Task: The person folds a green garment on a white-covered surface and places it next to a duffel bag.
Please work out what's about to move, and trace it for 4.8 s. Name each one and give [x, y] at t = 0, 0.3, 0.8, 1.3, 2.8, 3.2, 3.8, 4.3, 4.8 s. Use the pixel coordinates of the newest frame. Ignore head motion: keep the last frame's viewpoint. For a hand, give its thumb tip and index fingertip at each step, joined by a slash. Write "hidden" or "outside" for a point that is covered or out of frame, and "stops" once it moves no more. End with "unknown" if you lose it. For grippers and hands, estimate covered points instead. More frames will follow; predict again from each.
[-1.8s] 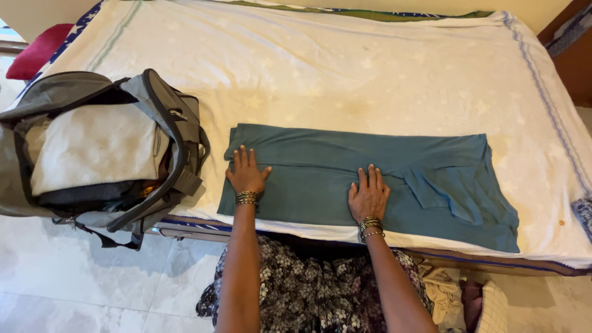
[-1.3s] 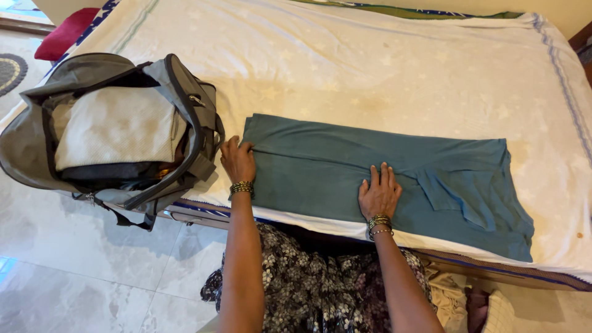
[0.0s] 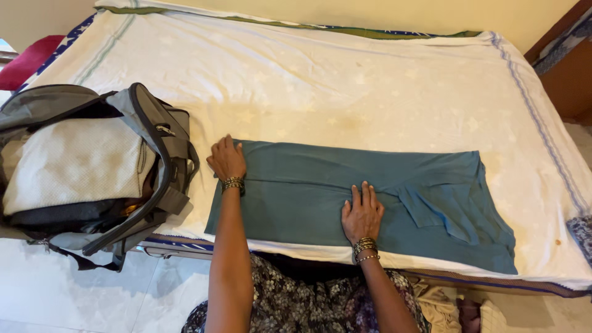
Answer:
left hand: [240, 146]/[229, 135] [238, 142]/[234, 143] [229, 138]/[227, 142] [320, 173]/[321, 154] [345, 308]/[324, 288] [358, 299]/[349, 286] outside outside outside
right hand: [347, 202]/[356, 186] [348, 203]/[356, 186] [348, 203]/[356, 187] [349, 204]/[357, 188] [338, 259]/[350, 230] [336, 261]/[352, 227] [337, 270]/[351, 228] [338, 272]/[350, 227] [340, 277]/[350, 230]

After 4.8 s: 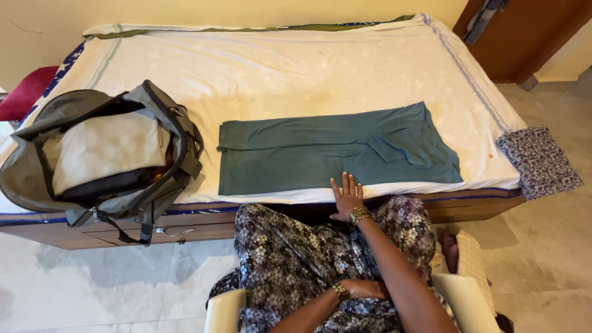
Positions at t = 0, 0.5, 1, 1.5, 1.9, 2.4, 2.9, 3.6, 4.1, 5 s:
left hand: [395, 298]/[403, 291] [372, 285]/[378, 285] [351, 193]/[355, 176] [355, 204]/[359, 179] [356, 205]/[358, 181] [321, 168]/[324, 158] [249, 155]/[248, 149] [283, 138]/[276, 127] [239, 133]/[228, 123] [265, 131]/[252, 120]
right hand: [331, 218]/[333, 178] [337, 195]/[326, 178] [346, 154]/[347, 149] [338, 146]/[340, 146] [329, 148]/[334, 146] [322, 143]/[326, 137] [312, 153]/[314, 137] [307, 158]/[301, 148] stops

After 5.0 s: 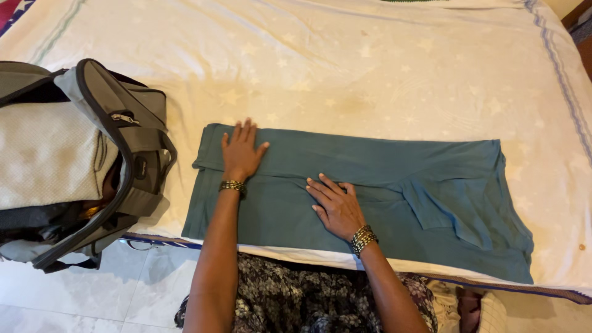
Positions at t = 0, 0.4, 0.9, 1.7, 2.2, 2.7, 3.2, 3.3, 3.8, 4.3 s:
green T-shirt: [359, 197] [359, 196] [357, 194] [353, 194] [352, 198] [349, 200] [347, 200] [345, 199] [351, 198] [357, 200]
left hand: [268, 143]/[254, 123] [262, 137]/[246, 120] [315, 169]/[316, 144] [327, 179]/[332, 157] [323, 171]/[331, 154] [325, 171]/[331, 154] [305, 160]/[307, 140] [297, 155]/[298, 137] [300, 159]/[299, 139] [292, 155]/[283, 133]
right hand: [315, 206]/[309, 188] [315, 206]/[310, 187] [342, 182]/[352, 166] [341, 183]/[351, 166] [384, 175]/[398, 162] [441, 185]/[464, 174] [473, 195]/[498, 195] [463, 186]/[492, 182] [472, 155]/[490, 145] [476, 154]/[495, 143]

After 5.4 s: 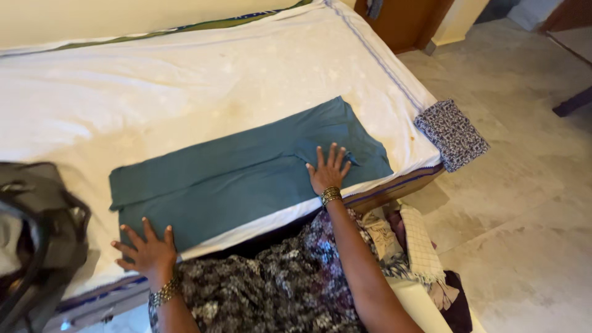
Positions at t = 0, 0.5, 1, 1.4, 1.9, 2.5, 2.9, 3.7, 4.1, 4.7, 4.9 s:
green T-shirt: [250, 183] [250, 183] [250, 183] [250, 183] [250, 183] [250, 183] [250, 183] [250, 183] [257, 171] [262, 164] [278, 158]
left hand: [169, 227]/[144, 219] [145, 249]/[121, 240] [134, 249]/[114, 246] [133, 247]/[112, 246] [138, 248]/[116, 244] [138, 226]/[119, 219] [169, 206]/[151, 192] [125, 233]/[101, 235] [138, 243]/[115, 249] [158, 221]/[141, 208] [210, 208]/[197, 189]
right hand: [308, 165]/[321, 146] [309, 179]/[322, 161] [302, 206]/[310, 180] [301, 210]/[309, 184] [302, 205]/[305, 182] [289, 211]/[292, 191] [229, 218]/[227, 194] [133, 224]/[130, 199] [120, 173]/[112, 167] [147, 147]/[140, 147] [190, 129]/[184, 132]

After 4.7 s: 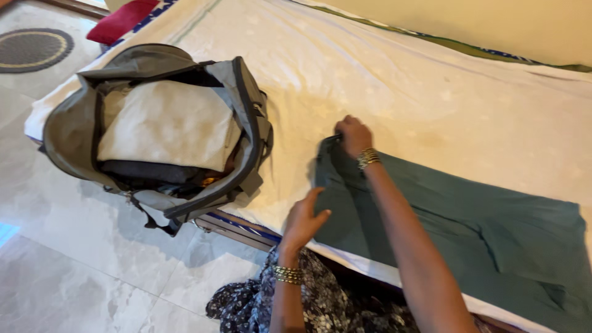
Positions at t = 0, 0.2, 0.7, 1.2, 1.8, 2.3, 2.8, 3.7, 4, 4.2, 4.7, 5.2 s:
green T-shirt: [449, 231] [462, 233] [464, 239] [467, 237] [463, 240] [461, 240] [470, 251] stops
left hand: [329, 214]/[321, 191] [374, 235]/[374, 209] [368, 236]/[361, 205] [369, 252]/[362, 221] [378, 276]/[376, 240] [363, 269]/[365, 255] [370, 275]/[369, 243] [345, 243]/[332, 224] [340, 239]/[331, 224] [339, 238]/[332, 223] [333, 234]/[327, 221] [332, 235]/[328, 222]
right hand: [343, 136]/[339, 133] [389, 145]/[381, 144] [354, 172]/[375, 155] [352, 181]/[366, 162] [344, 168]/[351, 153] [346, 210]/[353, 189] [364, 193]/[376, 176] [364, 287]/[380, 256] [363, 276]/[378, 252] [380, 271]/[389, 248] [403, 265]/[420, 246] [475, 279]/[510, 280]

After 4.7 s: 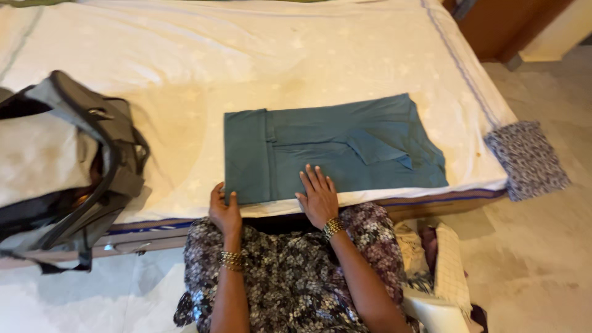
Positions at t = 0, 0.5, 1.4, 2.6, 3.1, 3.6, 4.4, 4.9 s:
right hand: [300, 191]/[308, 170] [358, 176]/[381, 165] [486, 156]/[459, 154] [522, 206]/[504, 197] [360, 156]/[365, 144] [235, 153]/[239, 139] [259, 137]/[261, 124] [257, 137]/[256, 119]

